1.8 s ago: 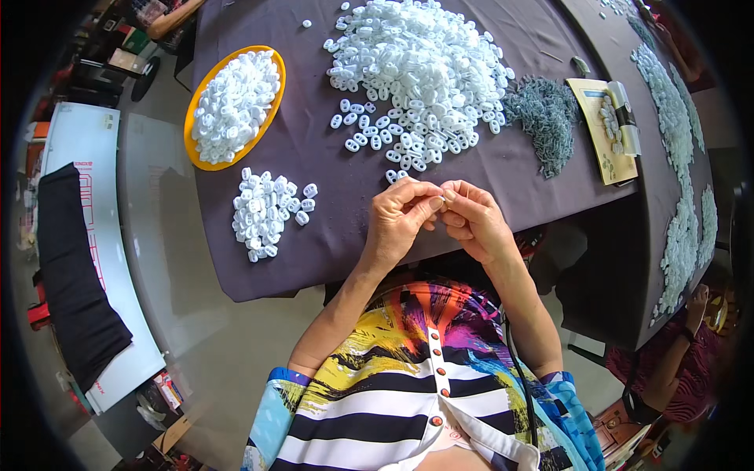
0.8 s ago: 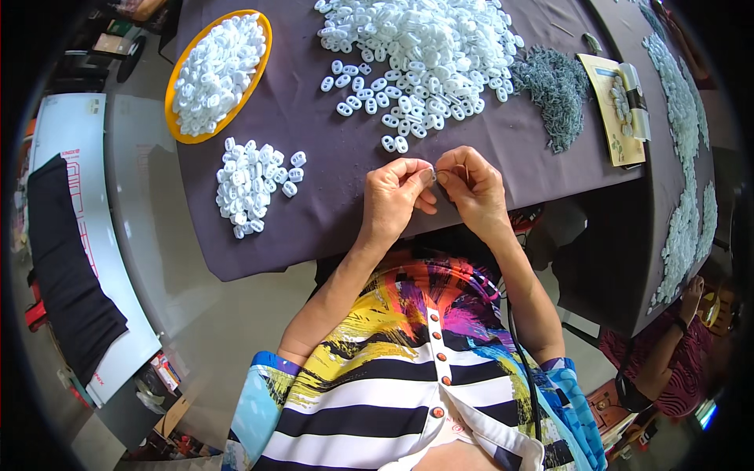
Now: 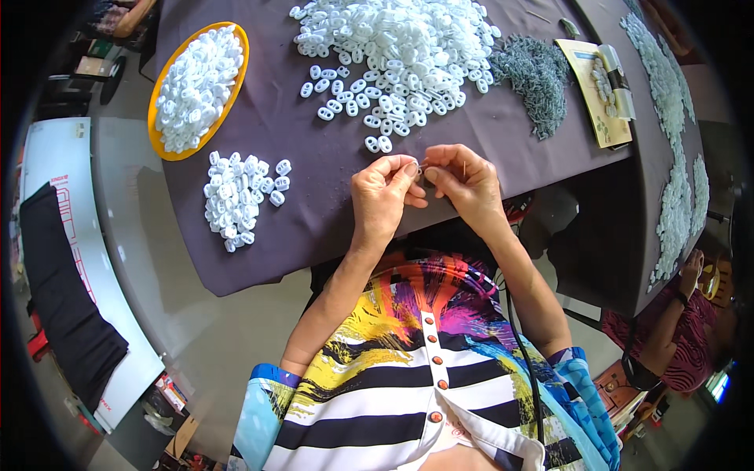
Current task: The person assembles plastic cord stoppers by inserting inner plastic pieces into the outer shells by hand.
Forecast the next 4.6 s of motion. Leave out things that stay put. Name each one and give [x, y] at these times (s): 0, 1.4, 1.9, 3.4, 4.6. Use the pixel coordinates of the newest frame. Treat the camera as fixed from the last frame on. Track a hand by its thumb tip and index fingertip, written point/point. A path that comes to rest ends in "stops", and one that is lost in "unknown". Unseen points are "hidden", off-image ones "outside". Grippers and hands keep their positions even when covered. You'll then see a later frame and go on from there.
white oval cord stopper shell: [418, 172] [375, 164] hidden hidden hidden
white oval cord stopper shell: [384, 144] [388, 147] [436, 162] [431, 160] [428, 172]
left hand: [413, 162]/[418, 160] [366, 158]/[372, 157] unknown
right hand: [431, 164]/[430, 157] [394, 149]/[400, 144] [437, 169]/[433, 156] [435, 172]/[430, 151] [425, 183]/[424, 158]

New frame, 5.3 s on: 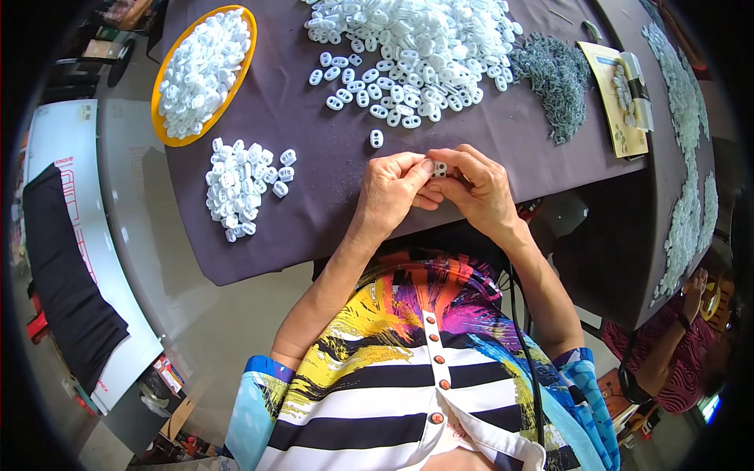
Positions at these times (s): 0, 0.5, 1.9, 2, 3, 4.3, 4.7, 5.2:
white oval cord stopper shell: [439, 170] [440, 170] [437, 168] [437, 167] [439, 174] [315, 172] [313, 170] [305, 170]
left hand: [430, 160]/[439, 167] [430, 161]/[439, 169] [430, 163]/[437, 174] [429, 162]/[437, 174] [431, 167]/[434, 179] [310, 169]/[306, 176] [301, 169]/[298, 175] [378, 155]/[371, 144]
right hand: [439, 182]/[435, 157] [438, 182]/[436, 159] [443, 177]/[437, 150] [443, 177]/[437, 151] [436, 186]/[439, 167] [528, 95]/[527, 92] [516, 85]/[520, 86] [525, 88]/[526, 87]

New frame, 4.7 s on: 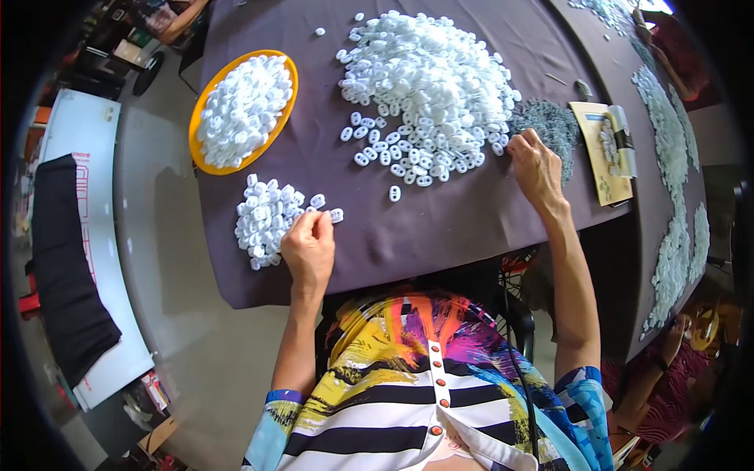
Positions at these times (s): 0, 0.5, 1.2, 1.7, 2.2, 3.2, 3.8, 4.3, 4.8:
small grey plastic insert: hidden hidden hidden hidden [519, 176] [466, 203] [457, 188] stops
left hand: [326, 213]/[322, 218] [393, 208]/[388, 197] [380, 140]/[376, 135] [378, 122]/[375, 118] [448, 203]/[449, 200] [462, 197]/[459, 195] [454, 188]/[456, 190] [452, 184]/[455, 188] [455, 190]/[455, 191]
right hand: [511, 147]/[515, 148] [519, 150]/[519, 149] [518, 159]/[519, 158] [519, 162]/[517, 158] [507, 183]/[506, 169] [473, 207]/[471, 195] [464, 191]/[459, 185] [458, 193]/[458, 181] [462, 195]/[464, 179]

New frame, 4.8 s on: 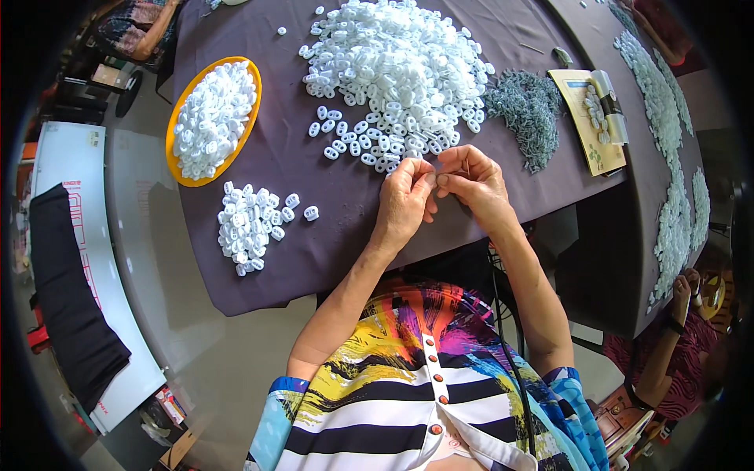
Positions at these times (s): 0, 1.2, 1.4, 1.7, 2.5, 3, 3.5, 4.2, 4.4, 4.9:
white oval cord stopper shell: hidden [432, 186] [429, 189] [430, 190] [423, 190] [425, 194] [426, 197] [399, 198] [391, 198] [381, 201]
small grey plastic insert: [438, 174] [440, 184] [437, 194] [436, 194] [433, 195] [431, 195] [432, 196] hidden hidden hidden
left hand: [435, 173]/[435, 174] [430, 180]/[429, 178] [424, 183]/[425, 180] [423, 186]/[426, 179] [423, 191]/[427, 188] [424, 192]/[426, 189] [426, 193]/[431, 192] [422, 198]/[425, 195] [388, 198]/[392, 194] [375, 199]/[380, 198]
right hand: [442, 178]/[442, 160] [444, 180]/[439, 178] [443, 187]/[438, 185] [443, 187]/[439, 185] [441, 185]/[437, 182] [436, 191]/[436, 182] [437, 194]/[437, 186] [432, 197]/[432, 189] [415, 190]/[417, 184] [399, 186]/[402, 181]

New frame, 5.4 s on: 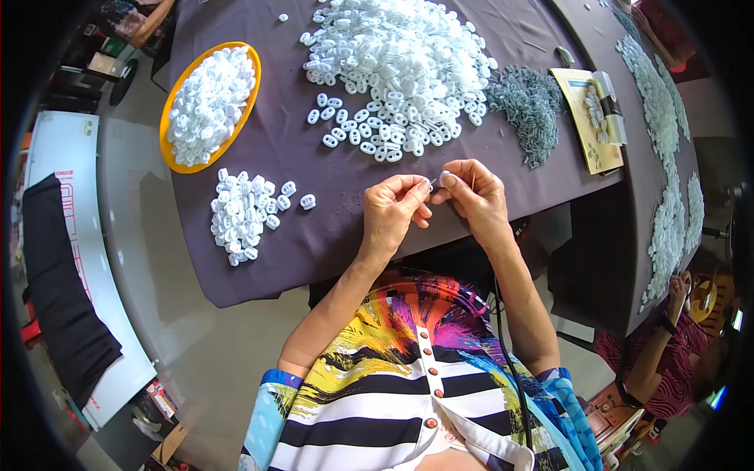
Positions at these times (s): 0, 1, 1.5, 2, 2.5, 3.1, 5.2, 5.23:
white oval cord stopper shell: [444, 178] [434, 179] [431, 183] stops
right hand: [446, 175]/[443, 169] [439, 180]/[436, 170] [436, 183]/[434, 174] [433, 186]/[429, 169] [435, 187]/[428, 170] [425, 196]/[426, 165] [433, 188]/[439, 169] [433, 188]/[439, 170]

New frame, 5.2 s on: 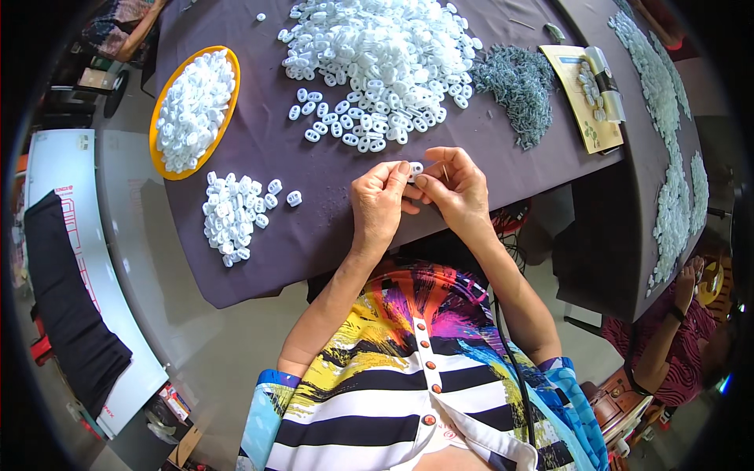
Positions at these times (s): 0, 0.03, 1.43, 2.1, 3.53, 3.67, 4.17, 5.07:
right hand: [420, 177]/[426, 157] [420, 176]/[427, 157] [411, 188]/[413, 166] stops

